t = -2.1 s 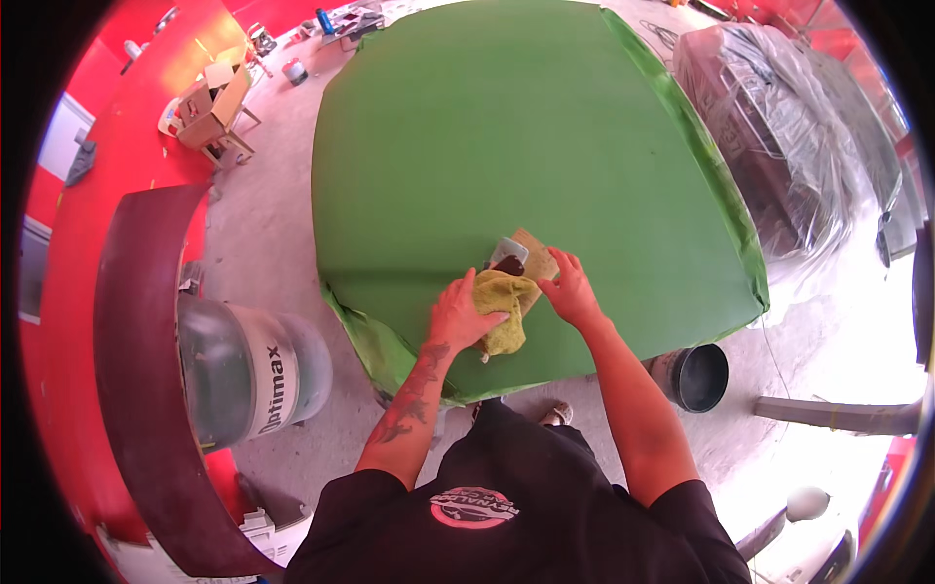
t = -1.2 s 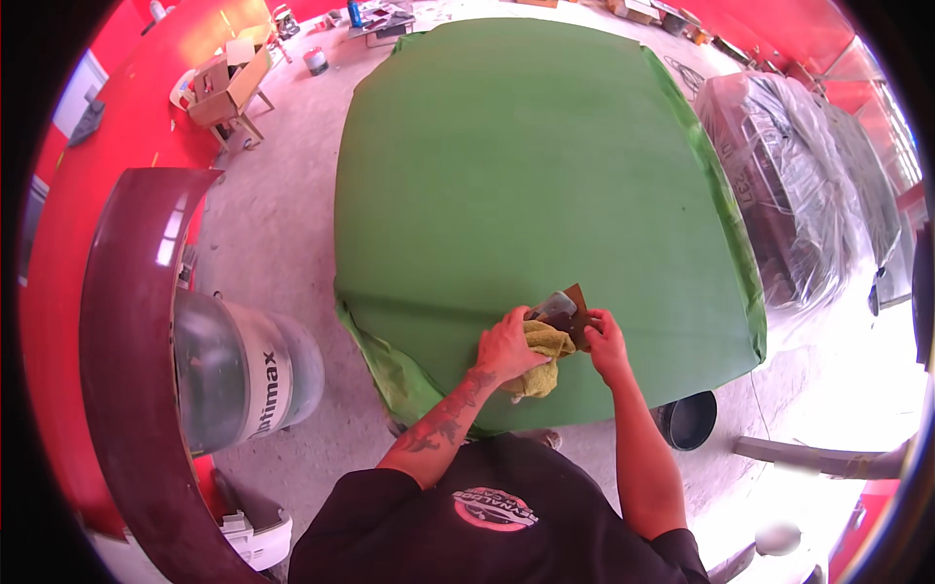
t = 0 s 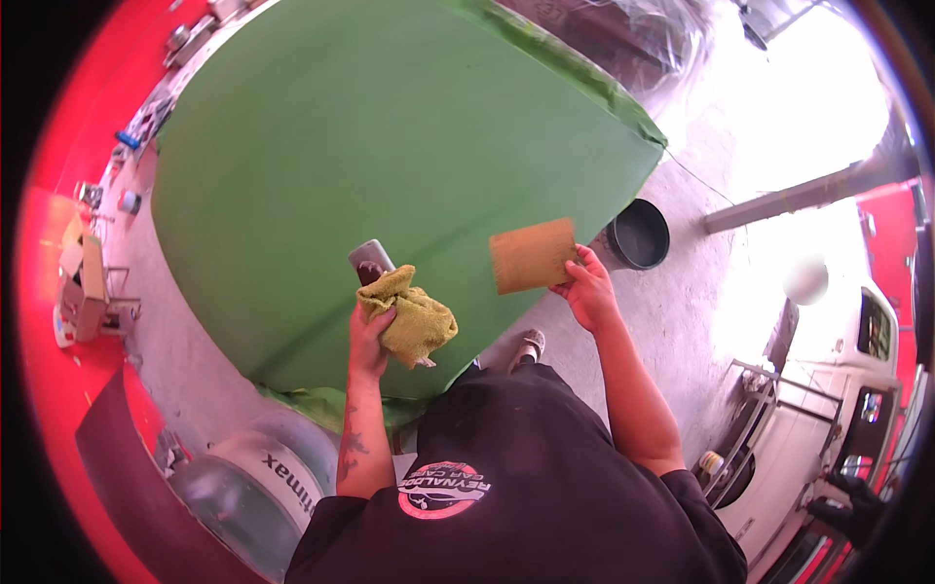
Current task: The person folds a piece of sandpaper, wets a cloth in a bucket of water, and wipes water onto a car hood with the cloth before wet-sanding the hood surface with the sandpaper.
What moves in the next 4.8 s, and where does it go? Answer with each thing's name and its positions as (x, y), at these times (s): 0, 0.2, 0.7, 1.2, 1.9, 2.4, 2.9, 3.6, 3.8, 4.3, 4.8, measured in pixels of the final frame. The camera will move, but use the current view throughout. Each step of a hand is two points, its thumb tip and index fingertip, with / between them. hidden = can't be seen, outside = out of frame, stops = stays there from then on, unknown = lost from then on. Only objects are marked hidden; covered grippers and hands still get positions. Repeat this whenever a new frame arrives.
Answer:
sandpaper sheet, black with tan backing: (532, 255) (542, 292) (588, 345) (616, 352) (586, 402) (615, 395) (624, 397) (685, 299) (694, 249) (678, 249) (695, 270)
yellow cloth: (411, 317) (410, 320) (417, 323) (483, 320) (533, 221) (548, 90) (543, 95) (581, 78) stops
bundle of grey sanding block and used abrasive pads: (371, 263) (376, 260) (392, 261) (474, 251) (512, 166) (512, 64) (510, 71) (557, 62) hidden hidden hidden
left hand: (392, 310)/(386, 284) (389, 309)/(390, 283) (396, 312)/(400, 289) (462, 299)/(465, 280) (518, 201)/(509, 192) (538, 74)/(518, 85) (535, 81)/(504, 93) (612, 116)/(594, 106) (661, 223)/(649, 224) (665, 233)/(662, 218) (674, 279)/(702, 273)
right hand: (568, 262)/(567, 246) (577, 297)/(576, 280) (613, 365)/(617, 348) (632, 375)/(635, 359) (599, 418)/(606, 409) (630, 406)/(636, 399) (637, 410)/(642, 402) (703, 323)/(707, 318) (711, 280)/(713, 274) (695, 285)/(693, 277) (701, 287)/(696, 279)

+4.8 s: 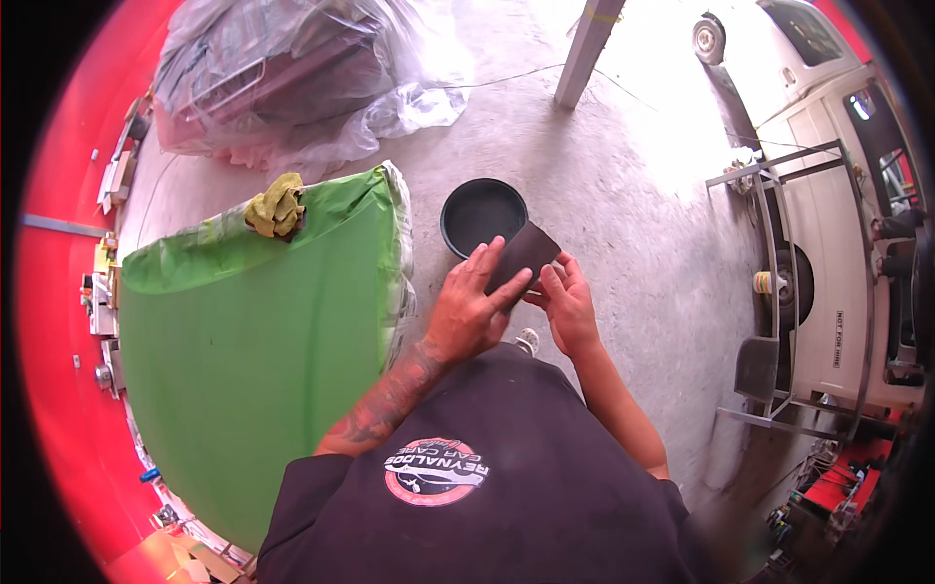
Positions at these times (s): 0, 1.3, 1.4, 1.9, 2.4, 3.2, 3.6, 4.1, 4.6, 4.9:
sandpaper sheet, black with tan backing: (523, 260) (516, 289) (515, 289) (518, 320) (531, 305) (540, 286) (526, 263) (566, 279) (586, 324) (581, 328)
left hand: (505, 299)/(525, 268) (500, 288)/(504, 275) (499, 287)/(501, 276) (498, 296)/(496, 294) (523, 311)/(524, 325) (532, 318)/(517, 340) (521, 303)/(522, 322) (384, 219)/(377, 214) (318, 212)/(282, 183) (317, 219)/(283, 187)
right hand: (547, 267)/(544, 252) (530, 269)/(527, 262) (528, 269)/(526, 262) (524, 300)/(525, 296) (543, 282)/(545, 281) (555, 272)/(562, 272) (547, 279)/(550, 255) (577, 300)/(581, 305) (595, 347)/(601, 348) (590, 349)/(595, 353)

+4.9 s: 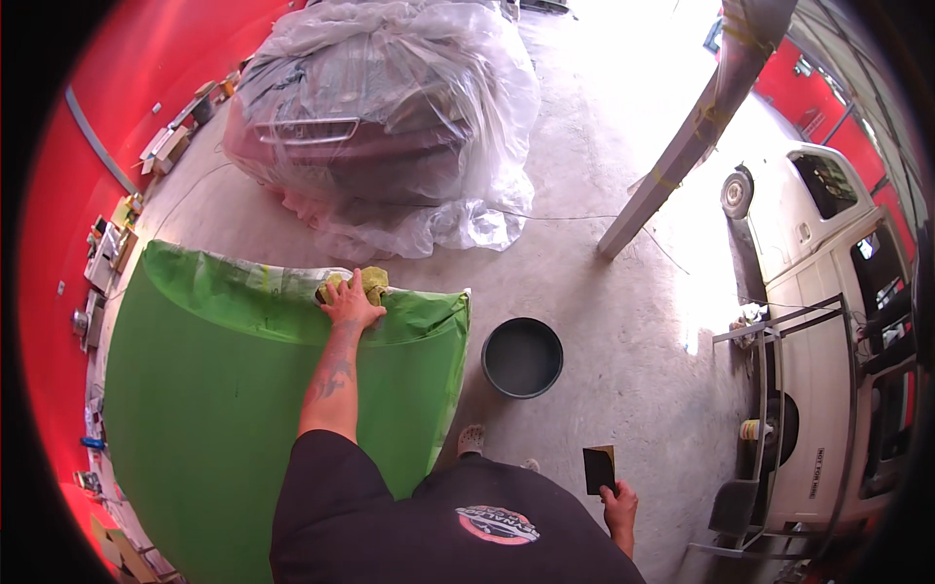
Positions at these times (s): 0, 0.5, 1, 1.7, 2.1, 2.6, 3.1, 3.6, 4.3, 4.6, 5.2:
sandpaper sheet, black with tan backing: (599, 470) (594, 465) (557, 461) (589, 424) (535, 389) (372, 331) (324, 319) (382, 340) (506, 378) (581, 416) (589, 444)
left hand: (380, 315)/(355, 270) (341, 295)/(343, 268) (370, 321)/(345, 277) (572, 457)/(576, 445) (533, 415)/(538, 415) (377, 336)/(383, 338) (323, 323)/(335, 321) (326, 333)/(333, 336) (503, 397)/(507, 396) (563, 437)/(566, 437) (559, 463)/(559, 467)
right hand: (604, 488)/(607, 491) (597, 486)/(602, 487) (565, 483)/(571, 478) (597, 449)/(598, 445) (568, 476)/(564, 465) (575, 473)/(558, 480) (572, 482)/(557, 482) (575, 482)/(563, 482) (581, 464)/(584, 450) (585, 452)/(600, 429) (597, 462)/(599, 459)

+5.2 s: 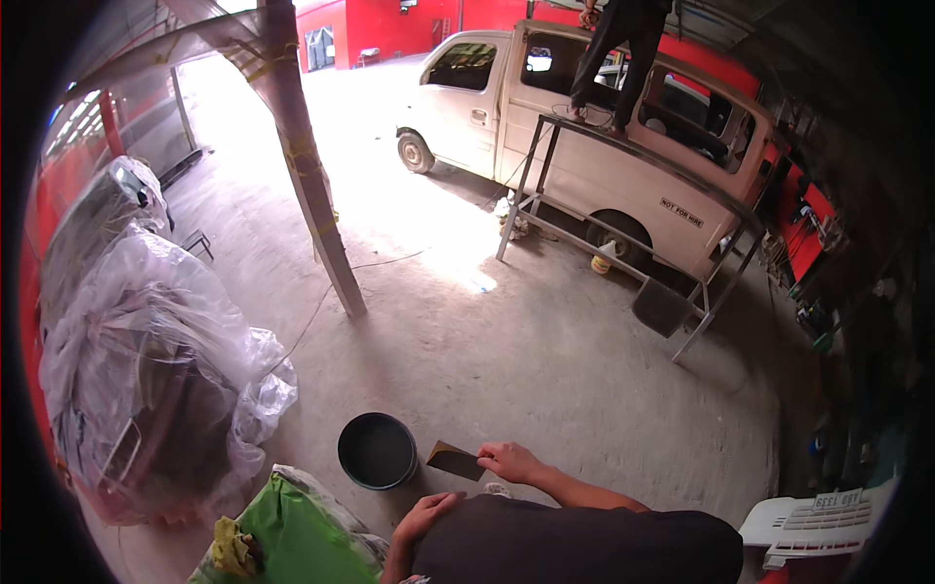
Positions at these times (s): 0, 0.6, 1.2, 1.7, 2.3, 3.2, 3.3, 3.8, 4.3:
sandpaper sheet, black with tan backing: (457, 461) (535, 479) (517, 469) (521, 474) (519, 477) stops
left hand: (452, 499)/(463, 497) (471, 495)/(478, 506) (453, 492)/(472, 497) (435, 528)/(439, 533) (416, 539)/(415, 544) stops
right hand: (479, 463)/(481, 458) (548, 484)/(552, 483) (531, 473)/(535, 472) stops

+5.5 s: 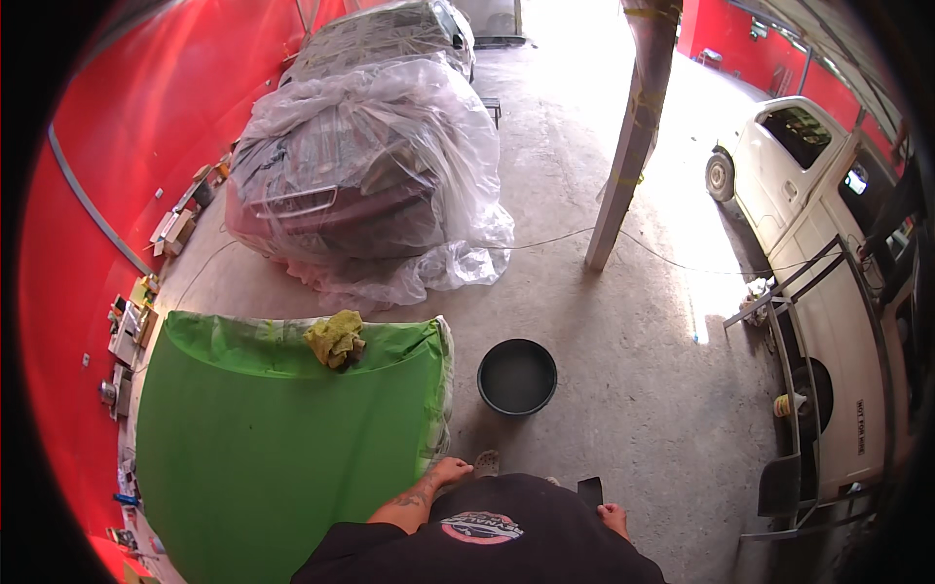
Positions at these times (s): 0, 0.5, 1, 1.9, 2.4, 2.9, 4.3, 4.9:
sandpaper sheet, black with tan backing: (590, 492) (589, 491) (589, 492) (589, 492) (589, 491) (604, 497) (602, 496) (637, 421)
yellow cloth: (336, 339) (336, 339) (336, 339) (336, 339) (336, 339) (336, 339) (251, 319) (409, 363)
left hand: (472, 469)/(467, 471) (471, 471)/(465, 473) (471, 472)/(465, 472) (474, 473)/(467, 474) (474, 472)/(468, 473) (400, 340)/(388, 323) (237, 322)/(224, 315) (405, 363)/(385, 338)
right hand: (598, 507)/(600, 508) (597, 507)/(600, 508) (596, 507)/(598, 508) (597, 507)/(599, 508) (594, 508)/(600, 506) (609, 515)/(616, 513) (607, 513)/(613, 510) (644, 428)/(655, 427)

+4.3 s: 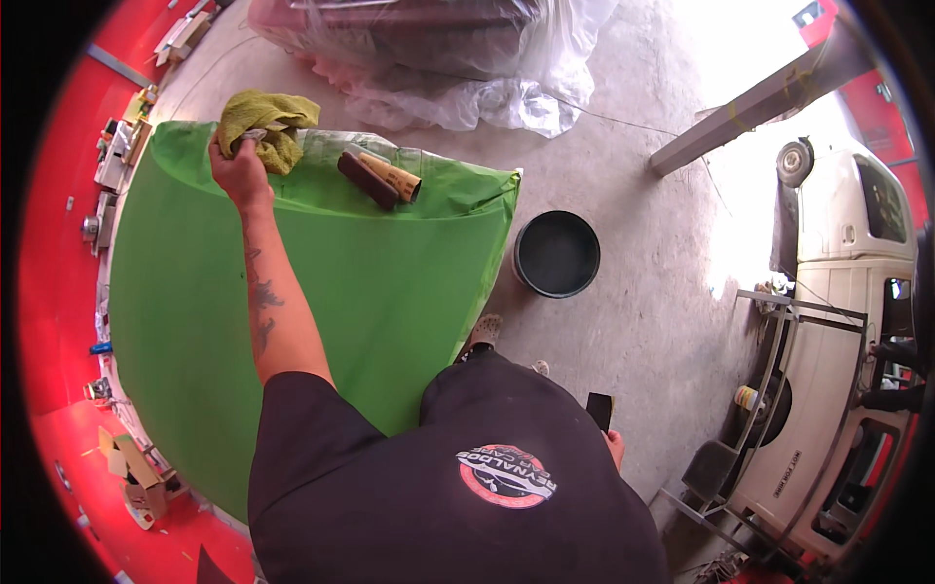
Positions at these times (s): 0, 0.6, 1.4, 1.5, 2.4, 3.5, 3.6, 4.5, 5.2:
sandpaper sheet, black with tan backing: (599, 412) (666, 362) hidden hidden (604, 250) (549, 232) (495, 236) (394, 349) (369, 387)
yellow cloth: (267, 126) (495, 223) (535, 269) (539, 267) (592, 245) (442, 270) (430, 310) (308, 445) (339, 376)
left hand: (247, 131)/(229, 122) (495, 229)/(468, 183) (538, 280)/(532, 262) (541, 277)/(537, 271) (599, 245)/(583, 240) (449, 308)/(423, 291) (432, 340)/(402, 328) (337, 446)/(272, 431) (342, 388)/(318, 359)
right hand: (598, 431)/(603, 429) (672, 374)/(677, 375) (543, 276)/(545, 260) (545, 289)/(544, 284) (614, 244)/(598, 238) (560, 219)/(549, 204) (501, 245)/(496, 214) (373, 370)/(376, 330) (364, 426)/(351, 387)

